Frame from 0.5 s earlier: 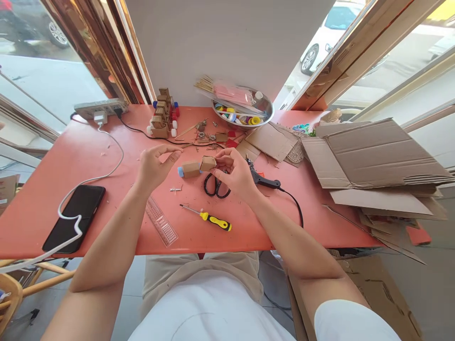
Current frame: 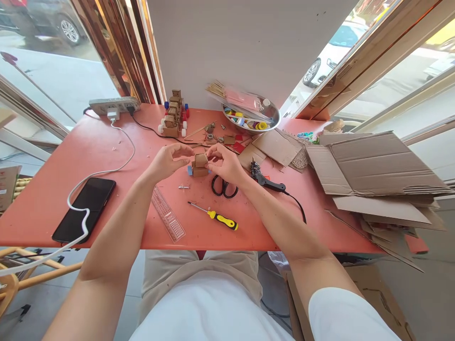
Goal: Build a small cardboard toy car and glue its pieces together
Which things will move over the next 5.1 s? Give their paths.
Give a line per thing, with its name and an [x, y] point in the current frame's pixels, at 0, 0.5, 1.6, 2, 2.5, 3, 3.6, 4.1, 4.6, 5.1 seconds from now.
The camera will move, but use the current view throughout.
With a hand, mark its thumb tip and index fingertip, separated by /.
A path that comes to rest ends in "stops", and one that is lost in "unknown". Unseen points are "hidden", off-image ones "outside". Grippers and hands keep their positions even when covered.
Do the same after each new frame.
small cardboard car cabin: [201, 160] [201, 159] [189, 144] [188, 144] [189, 146] [188, 147] [189, 148] [190, 146] [198, 155] [189, 150]
black-handled scissors: [224, 183] [224, 183] [223, 175] [231, 152] [232, 149] [209, 164] [210, 165] [226, 157] [223, 163] [205, 167]
left hand: [193, 161]/[191, 154] [198, 167]/[197, 155] [195, 150]/[182, 143] [197, 148]/[178, 145] [193, 151]/[179, 147] [194, 150]/[180, 147] [196, 151]/[181, 148] [197, 150]/[179, 147] [202, 163]/[192, 153] [195, 155]/[186, 148]
right hand: [204, 165]/[209, 158] [205, 167]/[205, 159] [226, 183]/[219, 176] [228, 162]/[231, 155] [222, 142]/[214, 161] [205, 176]/[209, 169] [208, 175]/[211, 170] [219, 161]/[219, 160] [220, 168]/[228, 166] [203, 178]/[209, 170]

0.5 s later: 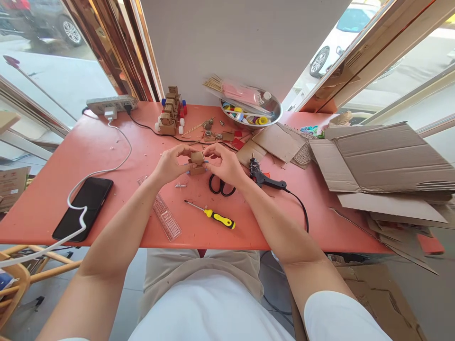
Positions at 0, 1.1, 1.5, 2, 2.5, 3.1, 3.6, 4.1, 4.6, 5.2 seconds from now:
small cardboard car cabin: [198, 156] [184, 142] [183, 142] [184, 144] [183, 145] [184, 146] [185, 144] [195, 153] [185, 148] [188, 150]
black-handled scissors: [221, 181] [221, 173] [228, 149] [226, 145] [205, 162] [207, 162] [224, 154] [221, 161] [202, 165] [200, 168]
left hand: [195, 165]/[195, 153] [190, 147]/[178, 141] [192, 146]/[173, 143] [189, 149]/[174, 145] [190, 148]/[175, 145] [191, 149]/[176, 146] [192, 148]/[174, 145] [199, 161]/[188, 151] [192, 152]/[182, 146] [186, 158]/[181, 150]
right hand: [202, 165]/[202, 157] [224, 181]/[217, 173] [226, 159]/[229, 152] [216, 139]/[210, 159] [202, 174]/[207, 167] [205, 173]/[208, 168] [216, 158]/[217, 157] [218, 165]/[226, 163] [200, 176]/[207, 167] [197, 175]/[206, 170]

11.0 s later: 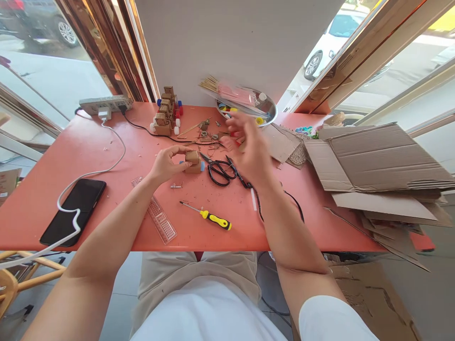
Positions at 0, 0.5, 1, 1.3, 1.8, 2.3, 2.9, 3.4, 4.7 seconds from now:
small cardboard car cabin: [192, 156] [193, 157] [190, 151] [182, 145] [186, 148] [186, 148] [189, 151] [191, 154] [193, 158]
black hot glue gun: [257, 177] [257, 176] [272, 162] [220, 161] [215, 161] [216, 162] [217, 166] [219, 170] [263, 169]
left hand: [191, 163]/[191, 153] [191, 165]/[191, 155] [191, 158]/[189, 148] [187, 148]/[181, 140] [190, 153]/[186, 143] [190, 153]/[186, 143] [192, 157]/[189, 147] [192, 159]/[192, 149] [191, 164]/[192, 155]
right hand: [219, 139]/[217, 118] [267, 188]/[255, 179] [250, 165]/[258, 169] [202, 165]/[218, 171] [199, 166]/[212, 173] [200, 166]/[215, 174] [199, 171]/[213, 177] [208, 176]/[218, 177] [266, 179]/[265, 175]

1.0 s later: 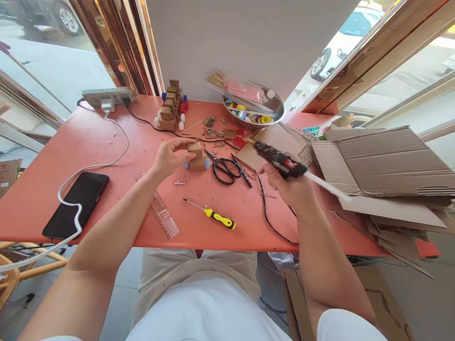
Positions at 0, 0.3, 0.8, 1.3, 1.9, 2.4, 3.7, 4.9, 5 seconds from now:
small cardboard car cabin: [195, 148] [187, 141] [191, 144] [191, 144] [194, 147] [196, 150] [197, 155] stops
black hot glue gun: [281, 162] [228, 158] [223, 159] [223, 159] [224, 164] [224, 168] [268, 169] [275, 176] [275, 176]
left hand: [196, 155]/[194, 144] [192, 144]/[185, 135] [196, 149]/[190, 139] [196, 150]/[190, 139] [197, 154]/[193, 143] [197, 156]/[197, 146] [196, 161]/[196, 152] [197, 167]/[196, 159] [197, 166]/[196, 160]
right hand: [257, 164]/[264, 168] [208, 163]/[224, 169] [205, 163]/[216, 170] [206, 163]/[220, 172] [204, 168]/[218, 175] [212, 174]/[222, 175] [271, 179]/[270, 174] [199, 160]/[190, 154] [200, 160]/[191, 155]

